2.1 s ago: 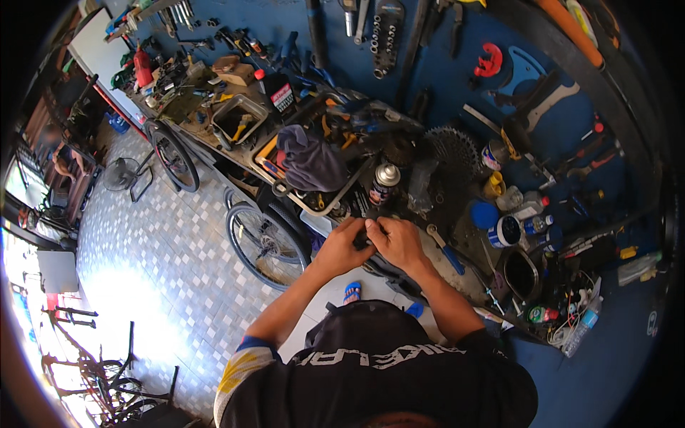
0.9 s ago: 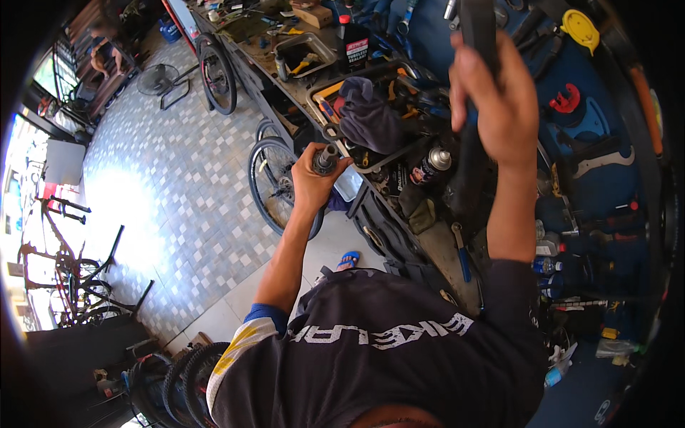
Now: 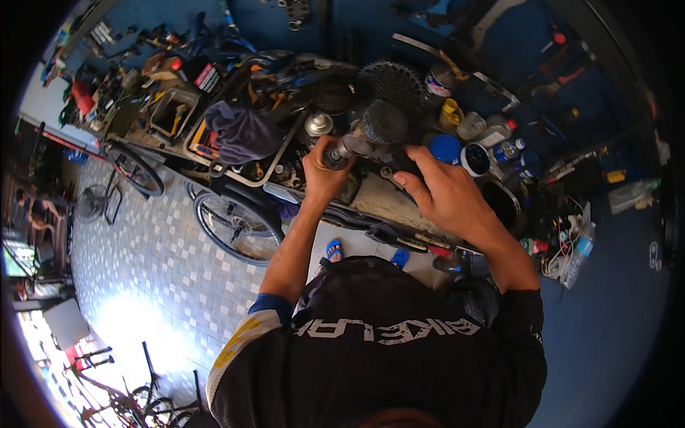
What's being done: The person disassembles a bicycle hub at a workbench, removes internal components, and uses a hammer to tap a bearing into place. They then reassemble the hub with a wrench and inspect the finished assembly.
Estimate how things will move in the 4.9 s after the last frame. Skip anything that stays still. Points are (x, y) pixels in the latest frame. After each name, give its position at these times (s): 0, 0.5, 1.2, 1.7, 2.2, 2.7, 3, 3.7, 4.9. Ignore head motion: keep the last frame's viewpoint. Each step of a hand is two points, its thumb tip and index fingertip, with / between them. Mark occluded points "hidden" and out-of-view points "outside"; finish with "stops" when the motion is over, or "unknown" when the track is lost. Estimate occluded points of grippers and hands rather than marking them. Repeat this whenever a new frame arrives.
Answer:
black bicycle hub: (334, 155) (385, 153) (369, 175) (347, 169) (380, 176) (407, 187) (403, 185) (364, 169) (357, 153)
black-handled hammer: (396, 150) (467, 159) (470, 161) (408, 212) (463, 223) stops
metal hub axle: hidden hidden (380, 171) (351, 153) hidden hidden hidden (383, 188) (427, 179)
left hand: (353, 153)/(340, 143) (391, 153)/(382, 143) (384, 176)/(374, 168) (370, 176)/(356, 170) (372, 186)/(379, 154) (427, 210)/(426, 173) (421, 207)/(418, 173) (343, 131)/(355, 149) (350, 137)/(355, 130)
right hand: (400, 178)/(408, 151) (476, 184)/(486, 164) (461, 185)/(466, 167) (396, 212)/(401, 197) (401, 170)/(391, 169) (429, 175)/(400, 177) (427, 188)/(399, 189) (390, 175)/(381, 199) (431, 187)/(420, 185)

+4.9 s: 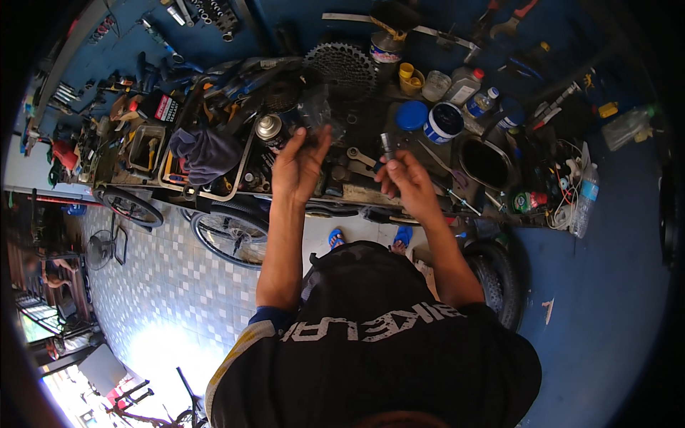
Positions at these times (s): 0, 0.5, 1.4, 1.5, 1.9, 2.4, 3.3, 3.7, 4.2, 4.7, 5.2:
black bicycle hub: (309, 144) (322, 151) (316, 144) (317, 144) (320, 149) (319, 158) (296, 150) (294, 167) (260, 170) (218, 208) (200, 244)
metal hub axle: (389, 153) (383, 155) (338, 156) (338, 154) (342, 161) (353, 178) (334, 169) (337, 188) (296, 185) (252, 209) (230, 240)
left hand: (297, 131)/(304, 122) (314, 134)/(326, 132) (311, 133)/(313, 130) (313, 134)/(311, 131) (319, 138)/(311, 135) (307, 141)/(304, 126) (257, 130)/(290, 128) (242, 152)/(293, 144) (228, 155)/(252, 155) (189, 203)/(207, 199) (176, 243)/(189, 237)
right hand: (393, 162)/(384, 162) (384, 167)/(382, 165) (342, 167)/(349, 160) (342, 168)/(349, 162) (341, 172)/(347, 158) (341, 184)/(352, 157) (342, 173)/(342, 183) (345, 166)/(340, 199) (375, 204)/(380, 200) (345, 201)/(347, 197) (296, 213)/(296, 207)

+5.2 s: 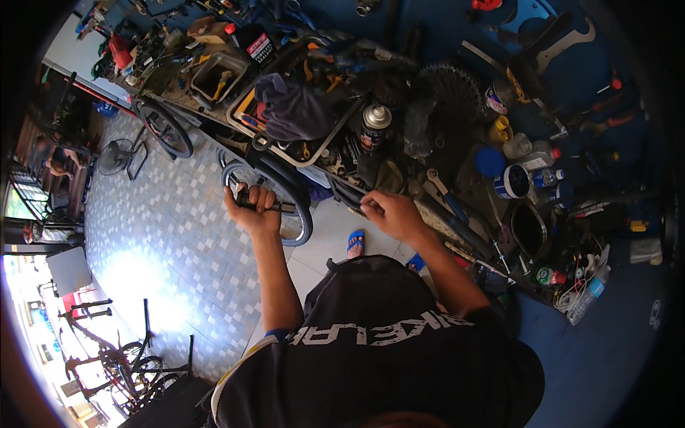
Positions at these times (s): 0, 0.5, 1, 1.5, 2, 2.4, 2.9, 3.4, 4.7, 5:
black bicycle hub: (250, 199) (264, 187) (297, 163) (338, 162) (347, 169) (331, 178) (387, 180) (373, 148) (408, 177) (414, 177)
metal hub axle: (285, 208) (298, 200) (324, 188) (359, 193) (366, 202) (353, 210) (394, 221) (393, 183) (406, 214) (408, 208)
red-handled adjustable wrench: (591, 110) (591, 110) (591, 110) (591, 110) (591, 110) (600, 93) (577, 166) (481, 215) (444, 220) (440, 211)
left hand: (223, 188)/(242, 187) (237, 172)/(256, 172) (280, 140)/(299, 147) (325, 135)/(340, 146) (336, 139)/(349, 153) (319, 150)/(331, 164) (381, 150)/(398, 164) (362, 119)/(377, 130) (412, 130)/(419, 156) (418, 131)/(422, 157)
right hand: (364, 209)/(366, 203) (357, 204)/(358, 196) (397, 192)/(400, 185) (485, 192)/(489, 186) (580, 125)/(589, 126) (586, 89)/(596, 103) (580, 176)/(577, 146) (482, 201)/(508, 164) (442, 235)/(442, 209) (442, 228)/(441, 211)

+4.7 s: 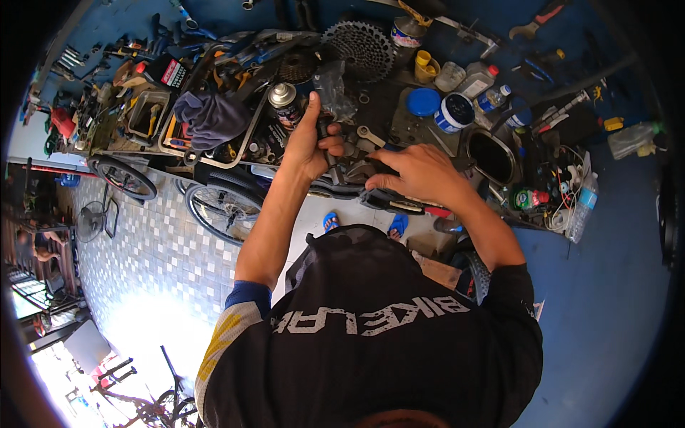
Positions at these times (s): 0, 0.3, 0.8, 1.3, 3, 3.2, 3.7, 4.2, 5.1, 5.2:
black bicycle hub: (324, 137) (332, 136) (337, 136) (341, 135) (344, 152) (344, 150) (322, 154) (260, 163) (241, 178) (244, 178)
metal hub axle: (335, 173) (336, 168) (337, 164) (339, 165) hidden hidden hidden hidden (261, 194) (264, 194)
red-handled adjustable wrench: (383, 169) (377, 160) (378, 156) (381, 156) (401, 147) (407, 154) stops
olive green rag: (315, 147) (315, 147) (315, 147) (315, 147) (315, 147) (315, 147) (315, 147) (315, 147) (316, 144) (330, 140)
left hand: (311, 91)/(330, 113) (319, 90)/(335, 113) (333, 96)/(338, 114) (348, 105)/(342, 116) (370, 157)/(360, 149) (369, 155)/(359, 142) (348, 156)/(336, 143) (283, 154)/(269, 151) (260, 167)/(250, 166) (264, 166)/(253, 165)
right hand: (375, 183)/(371, 157) (375, 176)/(369, 159) (368, 181)/(373, 164) (371, 183)/(375, 167) (416, 153)/(419, 139) (464, 180)/(464, 172) (471, 185)/(468, 179) (337, 100)/(330, 94) (318, 150)/(321, 134) (333, 129)/(338, 118)

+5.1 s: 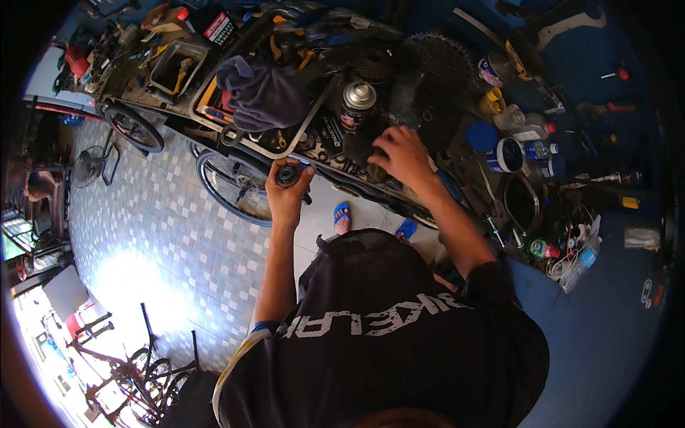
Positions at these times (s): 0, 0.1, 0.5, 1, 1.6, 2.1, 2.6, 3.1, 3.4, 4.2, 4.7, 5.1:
black bicycle hub: (287, 175) (290, 176) (294, 179) (350, 171) (442, 184) (366, 177) (289, 188) (256, 204) (257, 194) (268, 193) (274, 194) (255, 200)
metal hub axle: (307, 198) (310, 198) hidden hidden hidden hidden (308, 211) (278, 221) (279, 212) (287, 214) hidden hidden
purple-grey cloth: (262, 94) (262, 94) (262, 94) (262, 94) (262, 94) (262, 94) (250, 91) outside (297, 6) (287, 16) stops
olive green rag: (369, 153) (386, 153) (435, 142) (388, 157) stops
long flat dark spanner: (231, 136) (231, 136) (231, 136) (231, 136) (231, 136) (231, 136) (231, 136) (231, 136) (231, 136) (269, 110) (265, 110) (260, 112)
left hand: (312, 168)/(298, 164) (316, 169)/(302, 163) (316, 174)/(304, 167) (372, 175)/(363, 165) (456, 197)/(453, 182) (394, 175)/(378, 165) (314, 179)/(298, 176) (273, 192)/(261, 191) (275, 183)/(264, 182) (289, 183)/(274, 182) (294, 186)/(279, 184) (275, 189)/(260, 189)
right hand: (371, 160)/(377, 144) (394, 144)/(400, 133) (439, 133)/(448, 126) (433, 177)/(437, 166) (493, 221)/(494, 214) (434, 187)/(432, 175) (280, 116)/(253, 101) outside outside (305, 99)/(287, 82) (308, 110)/(295, 92) (310, 111)/(296, 92)

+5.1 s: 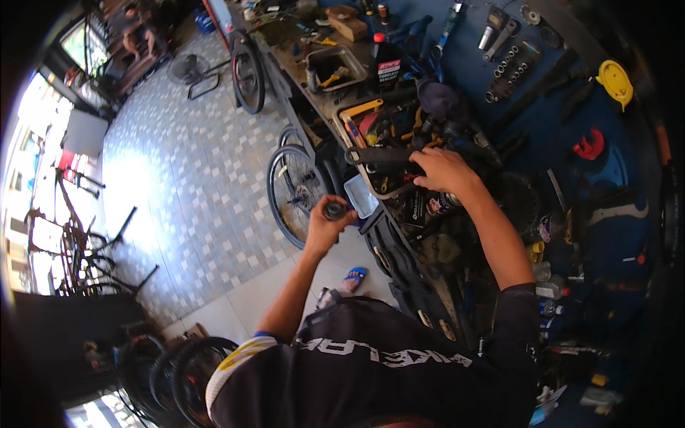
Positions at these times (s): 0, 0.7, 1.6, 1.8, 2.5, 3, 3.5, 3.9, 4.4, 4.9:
black bicycle hub: (334, 211) (227, 205) (187, 97) (191, 86) (192, 61) (161, 95) (163, 131) (174, 224) (275, 316) (398, 320)
long flat dark spanner: (390, 155) hidden hidden hidden hidden hidden hidden (403, 159) stops
silver socket: hidden hidden hidden hidden (214, 30) (149, 88) (130, 113) (144, 231) (261, 337) (403, 347)
left hand: (356, 215)/(344, 206) (246, 199)/(234, 195) (197, 96)/(193, 94) (201, 85)/(198, 84) (199, 61)/(197, 57) (166, 97)/(165, 85) (161, 147)/(166, 131) (169, 252)/(178, 236) (272, 338)/(288, 333) (397, 337)/(403, 334)
right hand: (418, 181)/(417, 161) (301, 155)/(296, 133) (304, 39)/(308, 37) (330, 41)/(332, 40) (213, 34)/(214, 29) (149, 92)/(151, 85) (126, 117)/(134, 111) (145, 231)/(143, 228) (253, 338)/(267, 341) (398, 344)/(416, 340)

